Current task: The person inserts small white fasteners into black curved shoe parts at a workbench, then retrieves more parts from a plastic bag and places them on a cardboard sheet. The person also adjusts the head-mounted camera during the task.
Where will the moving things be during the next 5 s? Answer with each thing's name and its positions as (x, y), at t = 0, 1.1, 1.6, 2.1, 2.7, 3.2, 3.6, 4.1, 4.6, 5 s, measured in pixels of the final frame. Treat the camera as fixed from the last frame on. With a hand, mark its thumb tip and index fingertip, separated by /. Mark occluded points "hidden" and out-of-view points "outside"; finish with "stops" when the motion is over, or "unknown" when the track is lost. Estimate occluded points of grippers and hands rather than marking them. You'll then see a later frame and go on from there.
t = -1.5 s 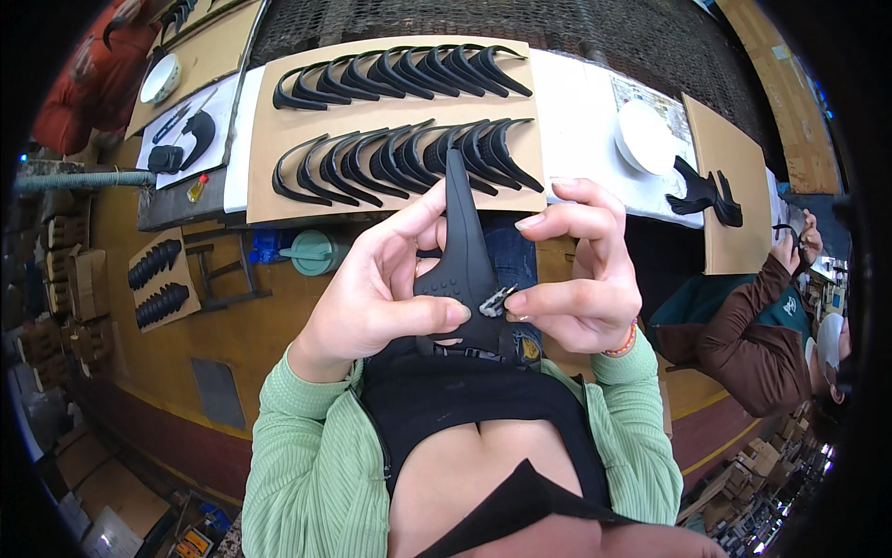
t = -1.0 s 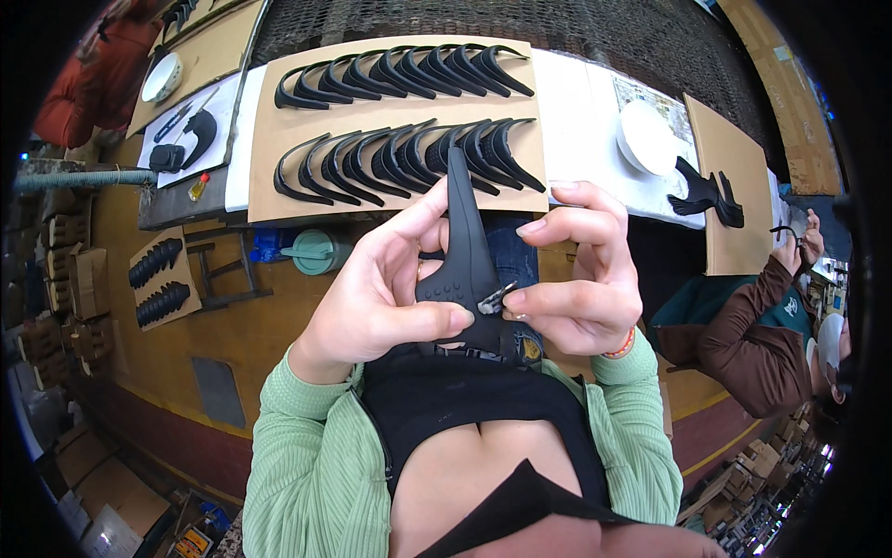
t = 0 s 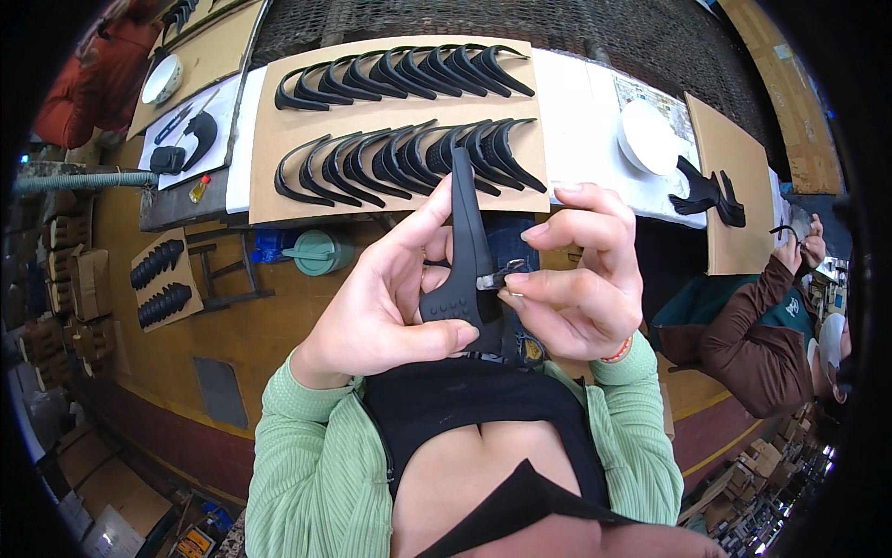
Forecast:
black curved shoe heel part: (464, 276) (474, 301) (476, 314) (483, 320) (475, 275) (490, 304) (473, 243) (461, 243) stops
small binder clip with white pad: (496, 278) (506, 251) (515, 234) (525, 213) (510, 309) (569, 169) (522, 255) (501, 235) (493, 237) (488, 246)
left hand: (474, 334)/(461, 178) (471, 366)/(487, 199) (468, 373)/(492, 210) (466, 380)/(493, 229) (462, 339)/(475, 197) (451, 372)/(493, 261) (448, 266)/(471, 229) (456, 277)/(474, 244) (460, 283)/(482, 254) (457, 284)/(481, 257)
right hand: (511, 300)/(523, 286) (524, 273)/(532, 262) (531, 254)/(540, 246) (541, 229)/(554, 220) (528, 310)/(539, 304) (576, 184)/(591, 176) (541, 268)/(552, 250) (520, 247)/(527, 229) (511, 254)/(518, 238) (506, 260)/(513, 244)

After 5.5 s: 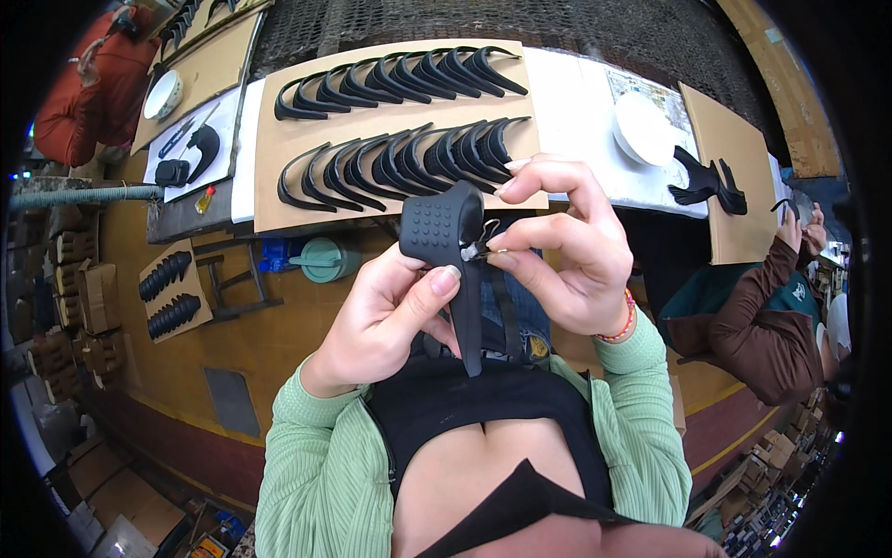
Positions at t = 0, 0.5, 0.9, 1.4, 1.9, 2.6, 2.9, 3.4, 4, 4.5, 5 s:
black curved shoe heel part: (449, 237) (442, 228) (435, 221) (425, 215) (414, 210) (434, 227) (370, 210) (217, 210) (264, 196) (266, 181) (266, 181)
small binder clip with white pad: (478, 250) (478, 261) (476, 273) (477, 293) (477, 312) (484, 215) (454, 318) (518, 251) (532, 236) (537, 234) (570, 202)
left hand: (445, 270)/(472, 251) (436, 257)/(459, 246) (432, 247)/(452, 238) (424, 238)/(443, 231) (412, 232)/(433, 227) (423, 257)/(455, 229) (380, 218)/(409, 209) (243, 215)/(243, 196) (258, 191)/(269, 185) (257, 190)/(264, 185) (263, 224)/(253, 215)
right hand: (500, 263)/(504, 242) (500, 276)/(505, 257) (501, 287)/(504, 271) (503, 305)/(507, 289) (507, 319)/(505, 311) (499, 231)/(509, 212) (472, 324)/(475, 317) (524, 258)/(528, 246) (541, 241)/(544, 237) (547, 238)/(551, 234) (576, 206)/(578, 201)

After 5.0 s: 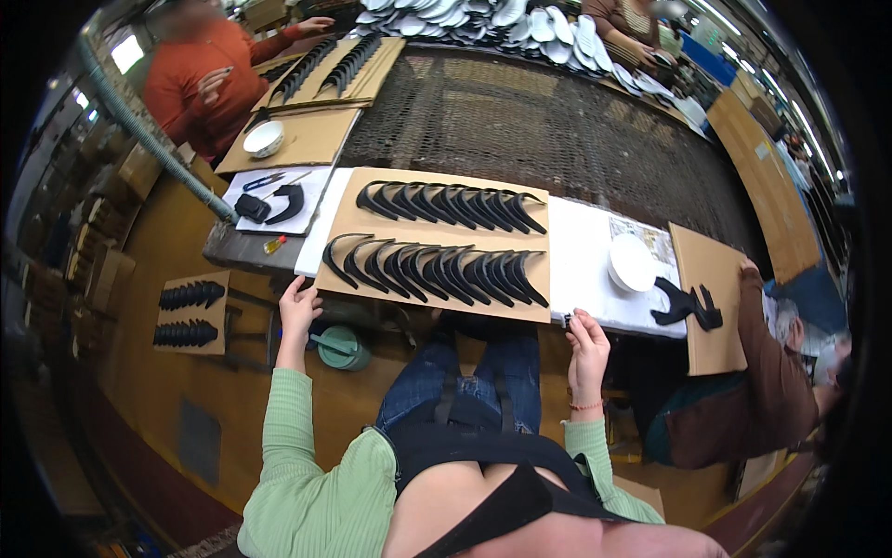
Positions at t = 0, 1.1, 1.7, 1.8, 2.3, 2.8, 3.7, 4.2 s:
small binder clip with white pad: (567, 319) (552, 319) (586, 329) (594, 343) (608, 470) (540, 469) (569, 431) (585, 408)
large brown cardboard sheet: hidden hidden hidden hidden (571, 473) (545, 461) (550, 415) (576, 391)
left hand: (314, 287)/(305, 276) (327, 296)/(324, 286) (430, 339)/(435, 327) (435, 341)/(440, 329) (440, 355)/(446, 343) (443, 354)/(446, 342) (429, 348)/(430, 338) (514, 381)/(528, 366)
right hand: (572, 323)/(573, 319) (565, 316)/(561, 309) (593, 331)/(589, 328) (602, 347)/(599, 343) (615, 473)/(613, 468) (549, 469)/(544, 472) (574, 429)/(571, 434) (594, 409)/(592, 407)

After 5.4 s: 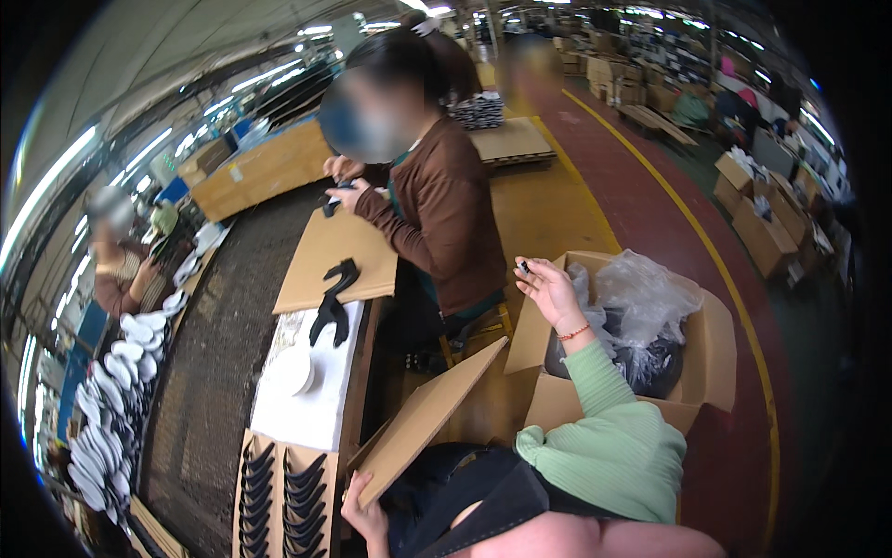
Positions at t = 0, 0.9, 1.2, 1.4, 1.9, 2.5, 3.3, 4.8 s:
small binder clip with white pad: (524, 266) (438, 325) (397, 366) (391, 369) (330, 373) (278, 413) (336, 381) (325, 385)
large brown cardboard sheet: (422, 418) (227, 490) (279, 486) (273, 482) (289, 508) (287, 506) (295, 506) (289, 513)
left hand: (371, 484)/(367, 476) outside outside outside outside outside outside (409, 540)/(417, 547)
right hand: (533, 264)/(529, 262) (446, 312)/(440, 312) (407, 351)/(400, 349) (399, 350)/(393, 354) (337, 357)/(331, 363) (279, 403)/(277, 406) (338, 373)/(337, 373) (444, 455)/(432, 438)

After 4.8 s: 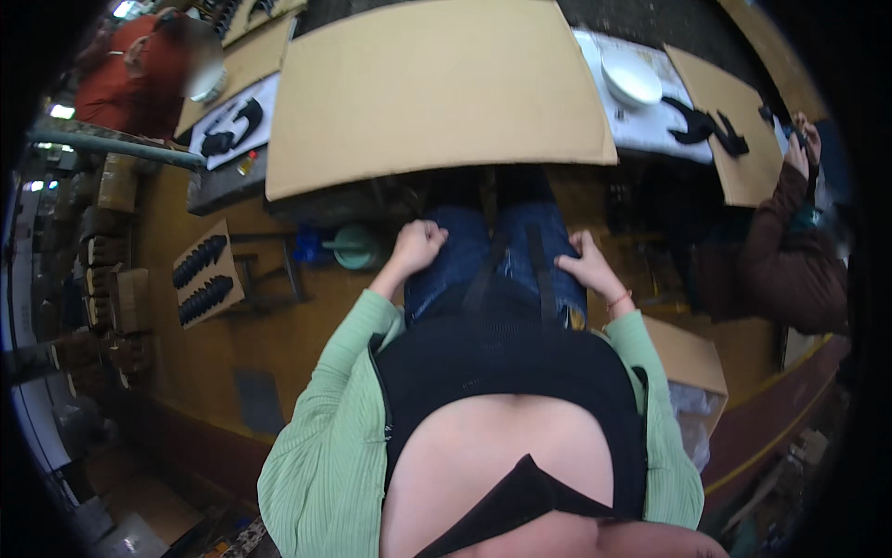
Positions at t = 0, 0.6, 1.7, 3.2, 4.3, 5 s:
left hand: (444, 233)/(435, 242) (424, 253)/(408, 270) (515, 192)/(519, 208) (425, 241)/(418, 258) (385, 361)/(392, 347) (359, 337)/(368, 328)
right hand: (558, 261)/(572, 243) (598, 242)/(602, 240) (564, 177)/(562, 185) (482, 227)/(500, 232) (644, 300)/(598, 300) (590, 209)/(583, 216)

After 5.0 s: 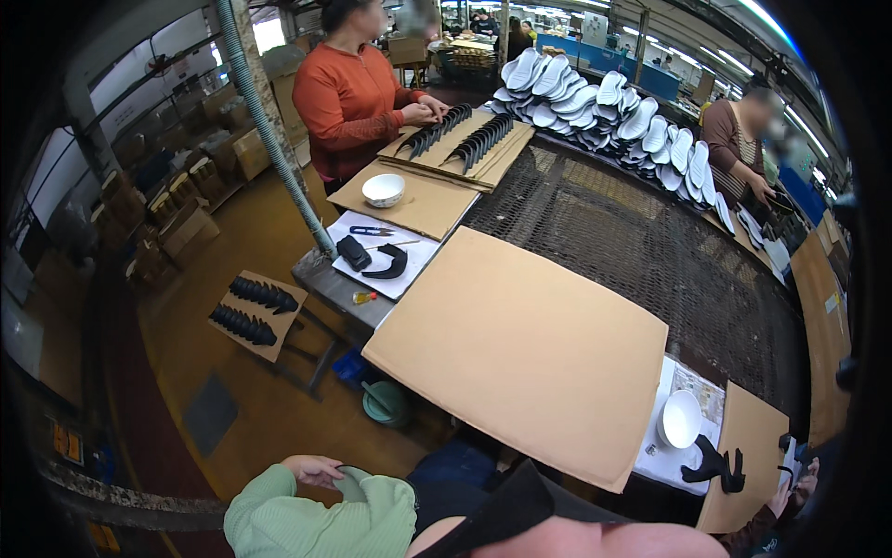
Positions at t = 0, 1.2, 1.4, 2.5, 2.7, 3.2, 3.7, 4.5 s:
left hand: (341, 475)/(352, 474) (423, 417)/(427, 426) (501, 458)/(501, 469) (503, 492)/(492, 499) (501, 490)/(494, 494) (498, 484)/(499, 484) (503, 481)/(497, 491) (506, 485)/(507, 489)
right hand: (583, 499)/(573, 500) (586, 502)/(582, 498) (522, 478)/(518, 476) (501, 487)/(510, 479) (503, 483)/(513, 477) (507, 479)/(517, 474) (509, 477)/(512, 473) (499, 490)/(507, 488)

